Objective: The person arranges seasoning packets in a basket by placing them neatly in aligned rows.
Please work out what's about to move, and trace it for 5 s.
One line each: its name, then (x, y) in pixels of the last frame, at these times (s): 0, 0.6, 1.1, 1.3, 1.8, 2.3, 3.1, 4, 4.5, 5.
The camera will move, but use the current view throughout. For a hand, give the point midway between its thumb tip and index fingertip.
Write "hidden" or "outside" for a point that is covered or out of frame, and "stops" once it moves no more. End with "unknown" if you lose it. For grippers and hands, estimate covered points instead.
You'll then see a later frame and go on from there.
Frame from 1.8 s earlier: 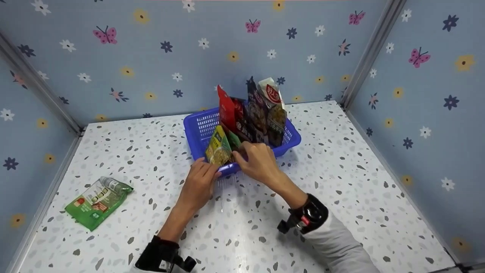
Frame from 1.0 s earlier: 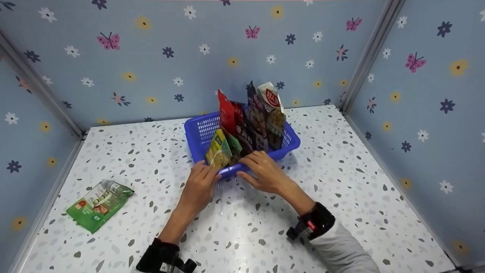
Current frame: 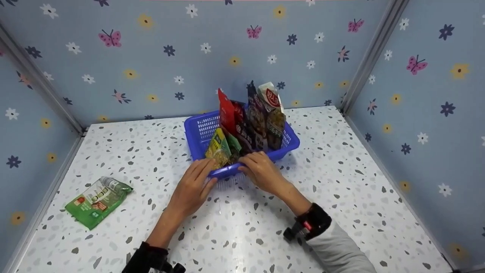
green and orange seasoning packet: (99, 202) (99, 202) (99, 202) (103, 198) (105, 201) (110, 201) (127, 183) (202, 170) (222, 173) (225, 171)
left hand: (210, 166) (134, 168) (92, 182) (86, 187) (88, 194) (86, 191) (111, 168) (192, 158) (217, 165) (221, 165)
right hand: (233, 161) (233, 161) (233, 162) (233, 162) (233, 162) (233, 162) (233, 162) (232, 157) (223, 165) (227, 168)

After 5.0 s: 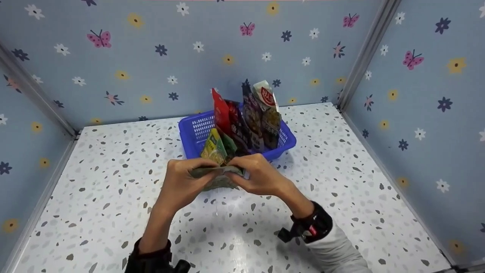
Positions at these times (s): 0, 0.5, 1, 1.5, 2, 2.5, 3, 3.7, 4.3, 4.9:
green and orange seasoning packet: (217, 176) (218, 155) (227, 141) (225, 140) (224, 141) (210, 135) (220, 143) (237, 150) (238, 149) (252, 138)
left hand: (215, 167) (200, 145) (221, 149) (223, 151) (220, 151) (205, 145) (204, 148) (223, 165) (228, 166) (222, 172)
right hand: (222, 170) (232, 153) (237, 138) (236, 138) (233, 139) (240, 135) (233, 143) (235, 151) (239, 151) (253, 139)

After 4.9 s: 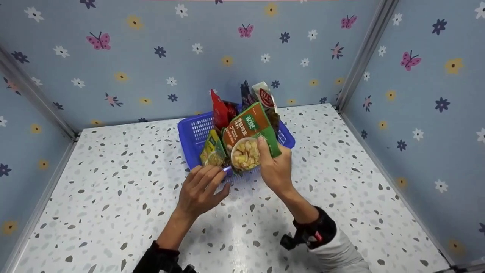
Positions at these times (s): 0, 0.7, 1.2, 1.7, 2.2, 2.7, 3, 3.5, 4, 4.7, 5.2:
green and orange seasoning packet: (250, 139) (248, 138) (246, 138) (231, 137) (213, 150) (208, 153) (205, 154) (206, 154) (205, 155) (206, 157) (212, 155)
left hand: (221, 174) (203, 171) (204, 173) (211, 176) stops
right hand: (251, 140) (250, 140) (247, 140) (229, 136) (212, 145) (206, 154) (207, 158) (208, 155) (209, 159) (213, 162) (215, 158)

